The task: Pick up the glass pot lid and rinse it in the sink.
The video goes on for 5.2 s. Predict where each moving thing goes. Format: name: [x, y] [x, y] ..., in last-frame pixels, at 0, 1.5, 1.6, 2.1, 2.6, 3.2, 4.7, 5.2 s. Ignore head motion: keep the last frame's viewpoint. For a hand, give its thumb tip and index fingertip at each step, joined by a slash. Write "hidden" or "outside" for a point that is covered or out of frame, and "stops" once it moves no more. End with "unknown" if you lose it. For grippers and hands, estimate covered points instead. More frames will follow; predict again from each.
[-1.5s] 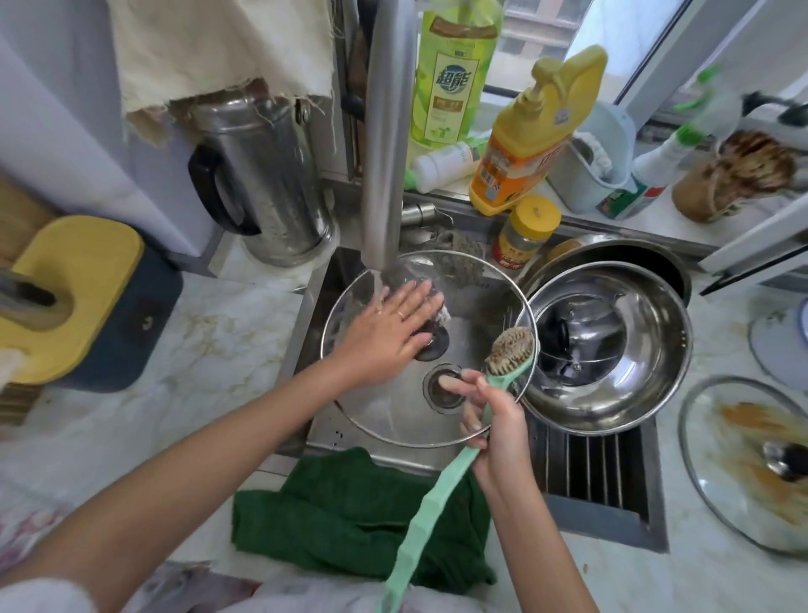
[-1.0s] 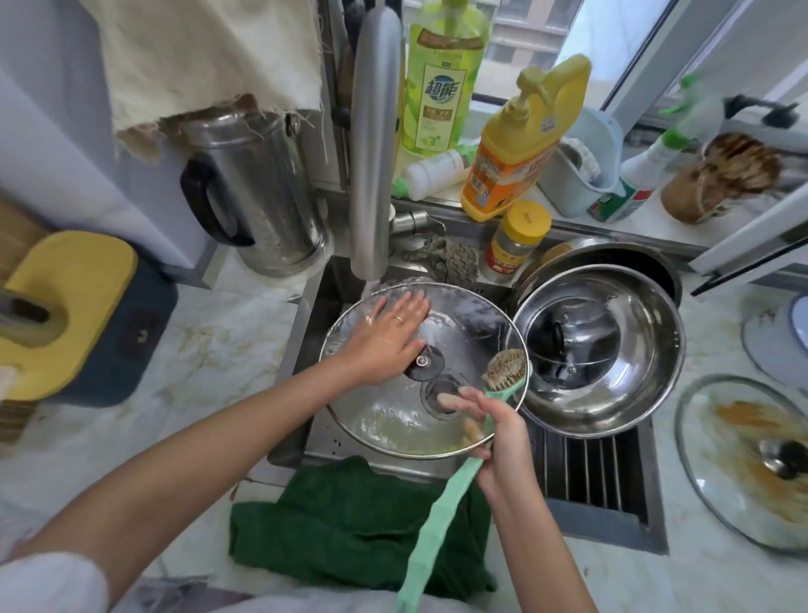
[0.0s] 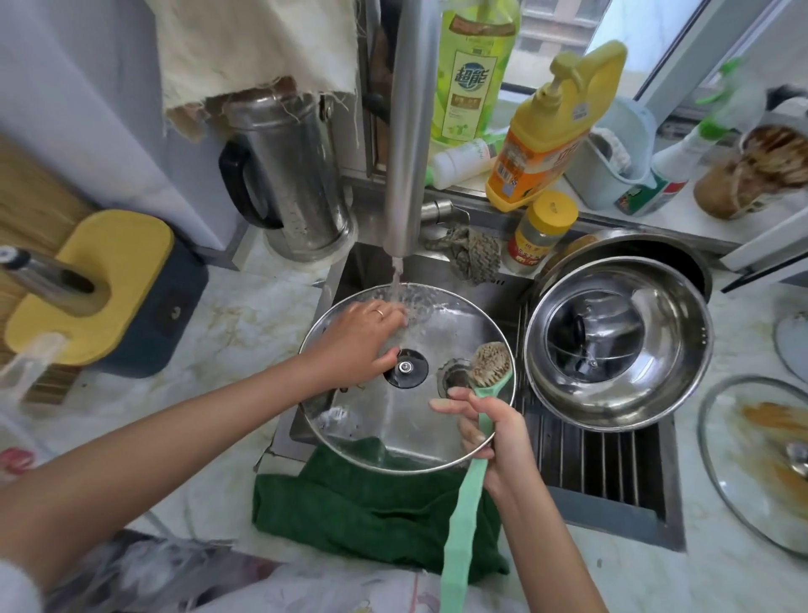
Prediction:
clear glass pot lid with black knob: [408, 377] [397, 373] [390, 379] [391, 380] [393, 376] [399, 372] [405, 379] [407, 363]
mint green long-handled dish brush: [475, 475] [564, 376] [500, 302] [512, 299] [519, 283] [516, 278] [514, 317] [506, 322]
left hand: [399, 348]/[403, 323] [318, 395]/[363, 335] [315, 409]/[355, 325] [317, 400]/[354, 321] [325, 403]/[353, 321] [330, 403]/[353, 327] [334, 410]/[359, 324] [339, 390]/[371, 315]
right hand: [466, 402]/[452, 398] [541, 313]/[540, 304] [501, 310]/[505, 273] [409, 294]/[386, 258] [412, 289]/[391, 263] [405, 280]/[384, 256] [410, 296]/[392, 263] [398, 303]/[370, 264]

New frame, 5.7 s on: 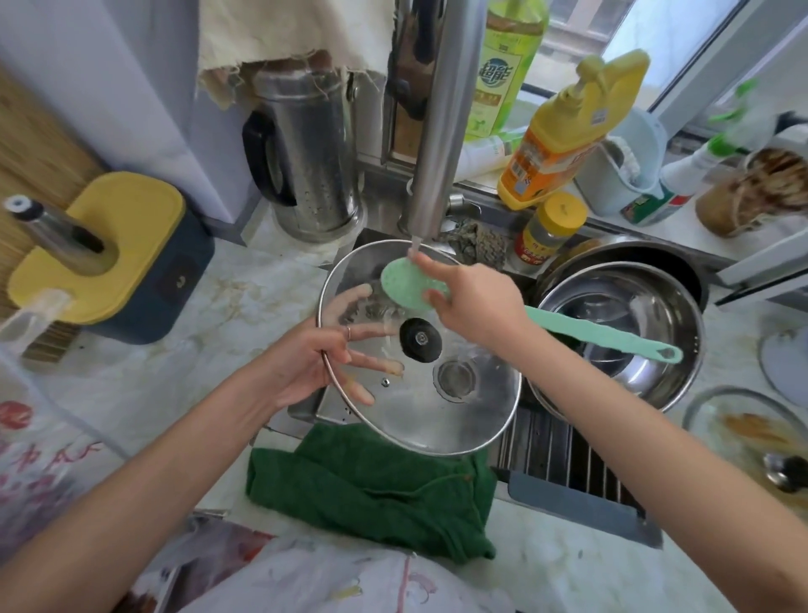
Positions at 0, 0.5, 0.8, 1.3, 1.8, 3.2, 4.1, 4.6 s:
clear glass pot lid with black knob: [420, 348] [420, 348] [407, 352] [410, 344] [401, 311] [390, 281] [376, 281] [351, 271]
mint green long-handled dish brush: [530, 316] [534, 332] [514, 354] [508, 364] [528, 347] [518, 367] [434, 283] [391, 325]
left hand: [350, 367]/[382, 289] [351, 367]/[381, 291] [349, 368]/[384, 295] [353, 361]/[390, 285] [343, 347]/[368, 259] [351, 321]/[352, 245] [329, 328]/[335, 246] [307, 324]/[308, 243]
right hand: [425, 283]/[405, 240] [424, 292]/[405, 246] [410, 307]/[394, 260] [408, 306]/[398, 257] [432, 297]/[427, 252] [416, 325]/[403, 282] [437, 284]/[441, 248] [398, 334]/[397, 294]

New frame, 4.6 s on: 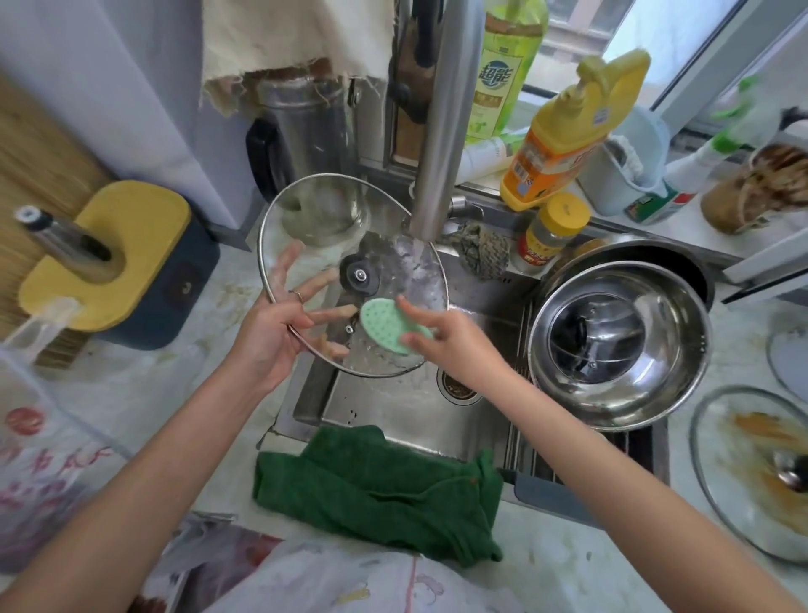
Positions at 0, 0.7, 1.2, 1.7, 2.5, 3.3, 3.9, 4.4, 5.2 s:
clear glass pot lid with black knob: [355, 276] [386, 309] [386, 330] [386, 332] [394, 336] [392, 333] [387, 310] [439, 320] [432, 306]
mint green long-handled dish brush: [395, 329] [389, 266] [383, 301] [404, 292] [500, 346] [420, 286] [481, 406] [482, 419] [455, 407]
left hand: [312, 329]/[312, 248] [336, 345]/[346, 269] [328, 366]/[343, 280] [335, 368]/[346, 285] [339, 372]/[353, 292] [339, 367]/[352, 287] [322, 356]/[345, 269] [388, 268]/[369, 229] [470, 359]/[499, 330]
right hand: [402, 337]/[401, 297] [397, 282]/[406, 244] [392, 315]/[393, 273] [403, 304]/[404, 263] [418, 294]/[417, 251] [416, 291]/[419, 248] [472, 322]/[464, 339] [506, 335]/[482, 339] [505, 314]/[466, 323]

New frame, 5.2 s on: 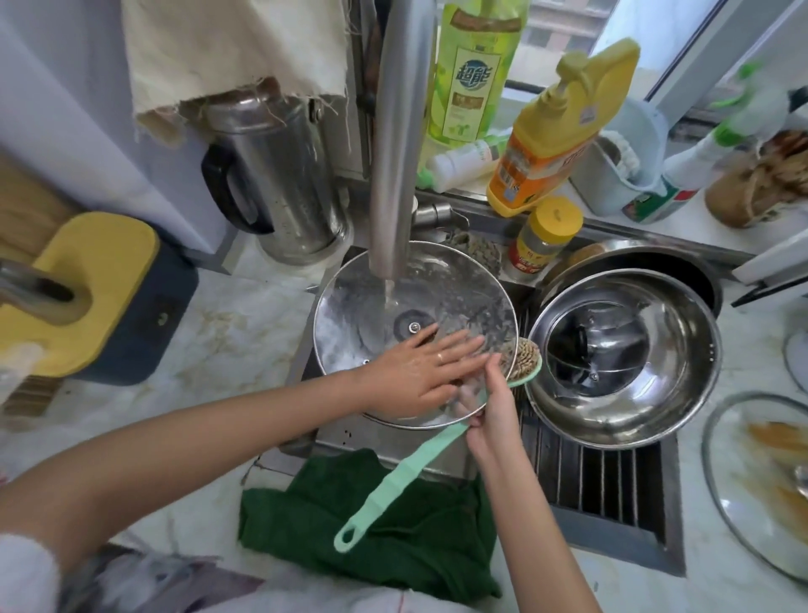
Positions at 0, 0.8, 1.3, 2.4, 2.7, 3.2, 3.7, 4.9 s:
clear glass pot lid with black knob: [414, 330] [485, 318] [483, 318] [359, 275] [352, 288] [356, 297] [347, 329] [418, 352]
mint green long-handled dish brush: [442, 440] [483, 428] [469, 433] [469, 425] [502, 432] [507, 437] [453, 298] [464, 459]
left hand: [457, 385]/[487, 352] [397, 332]/[376, 293] [375, 306]/[388, 318] [330, 336]/[318, 271] [323, 353]/[314, 289] [331, 364]/[319, 298] [308, 383]/[313, 319] [418, 299]/[404, 256]
right hand: [492, 337]/[452, 346] [546, 353]/[516, 347] [546, 361]/[509, 356] [369, 380]/[371, 317] [384, 378]/[383, 320] [391, 383]/[387, 325] [445, 310]/[469, 273] [494, 374]/[466, 382]

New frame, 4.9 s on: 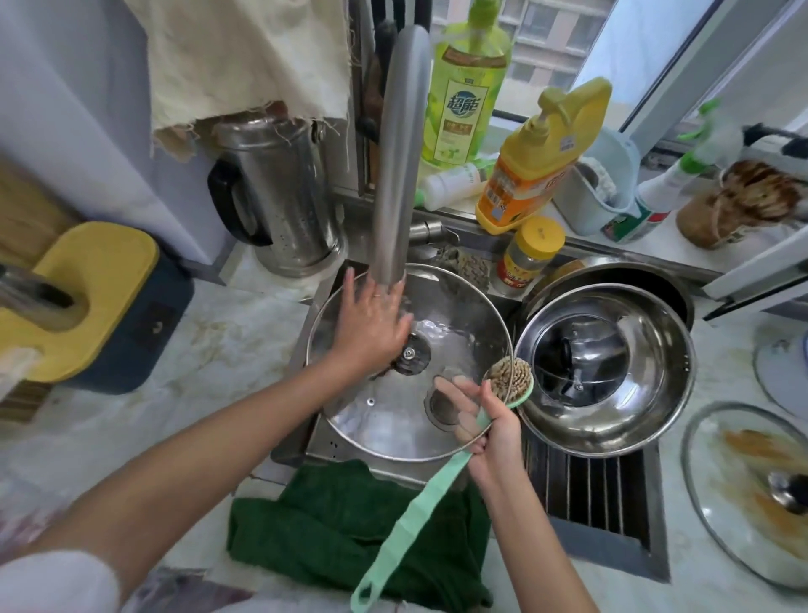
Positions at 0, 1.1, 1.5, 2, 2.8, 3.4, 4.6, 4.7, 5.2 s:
clear glass pot lid with black knob: [410, 361] [388, 357] [419, 348] [461, 334] [391, 338] [385, 321] [332, 333] [329, 332] [323, 339]
mint green long-handled dish brush: [454, 465] [431, 469] [460, 452] [488, 424] [475, 449] [492, 406] [427, 337] [384, 358] [362, 356]
left hand: [410, 310]/[397, 269] [454, 394]/[478, 355] [377, 310]/[374, 271] [400, 432]/[420, 390] [327, 321]/[348, 315] [324, 338]/[356, 297] [357, 365]/[336, 307] [349, 366]/[344, 308] [338, 378]/[320, 322]
right hand: [483, 383]/[457, 390] [469, 362]/[438, 371] [502, 355]/[469, 367] [531, 330]/[505, 346] [484, 359]/[476, 380] [481, 318]/[471, 326] [422, 347]/[427, 317] [389, 367]/[387, 328] [366, 367]/[363, 324]

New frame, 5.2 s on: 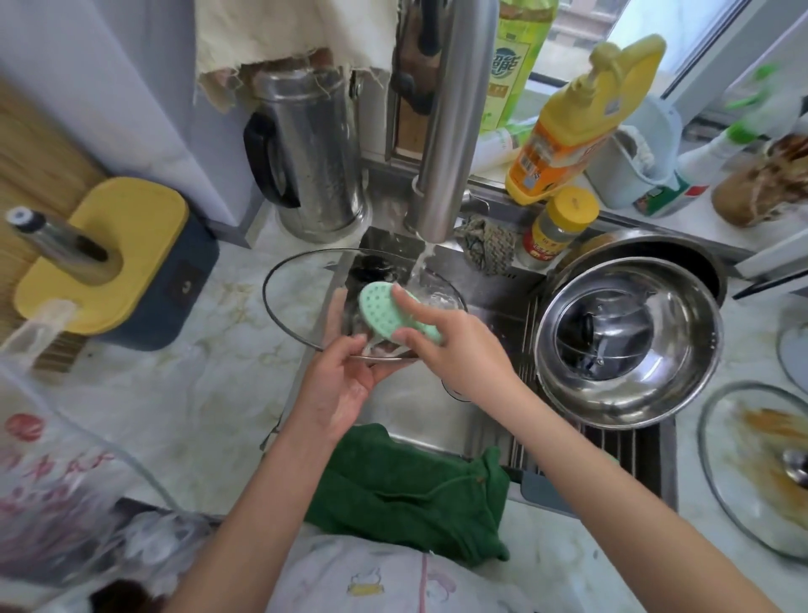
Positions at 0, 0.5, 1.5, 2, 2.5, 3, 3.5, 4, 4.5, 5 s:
clear glass pot lid with black knob: [357, 301] [363, 305] [364, 299] [372, 300] [362, 303] [374, 304] [376, 303] [393, 301] [434, 317] [471, 308]
mint green long-handled dish brush: [396, 319] [417, 325] [589, 344] [578, 352] [400, 332] [529, 382] [537, 377] [520, 382] [479, 435] [502, 418]
left hand: [372, 339]/[354, 283] [358, 332]/[342, 287] [358, 325]/[349, 279] [364, 328]/[358, 281] [361, 347]/[356, 291] [366, 337]/[360, 288] [368, 333]/[359, 284] [363, 336]/[370, 283] [368, 311]/[376, 303] [423, 287]/[420, 254]
right hand: [400, 329]/[398, 287] [417, 333]/[406, 291] [447, 328]/[424, 287] [436, 337]/[415, 296] [405, 337]/[397, 302] [424, 334]/[418, 288] [430, 320]/[426, 276] [509, 282]/[493, 302] [505, 347]/[468, 340] [517, 336]/[493, 330]

